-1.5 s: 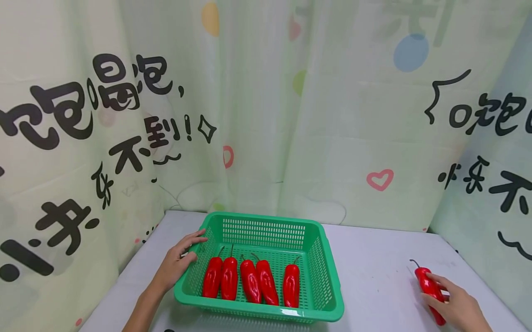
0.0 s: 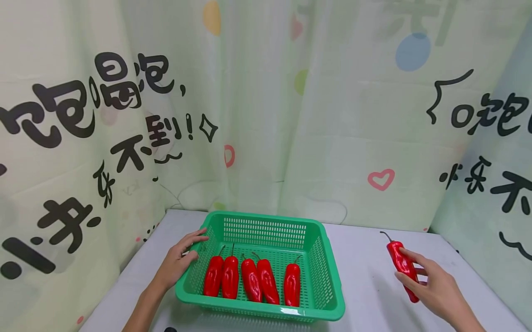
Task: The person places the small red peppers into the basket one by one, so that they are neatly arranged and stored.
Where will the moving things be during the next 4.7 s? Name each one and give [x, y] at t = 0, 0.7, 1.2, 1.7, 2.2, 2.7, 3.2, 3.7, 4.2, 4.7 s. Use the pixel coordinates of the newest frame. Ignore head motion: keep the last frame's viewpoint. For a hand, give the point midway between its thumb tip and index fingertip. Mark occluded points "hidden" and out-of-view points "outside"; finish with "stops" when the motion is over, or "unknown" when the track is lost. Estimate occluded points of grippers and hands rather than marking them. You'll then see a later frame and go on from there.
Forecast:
small red pepper: [404, 269] [387, 264] [378, 259] [368, 256] [359, 255] [351, 255] [341, 259] [334, 263] [328, 265] [324, 267]
right hand: [401, 260] [386, 254] [377, 251] [366, 249] [358, 249] [350, 248] [340, 252] [332, 256] [326, 259] [325, 261]

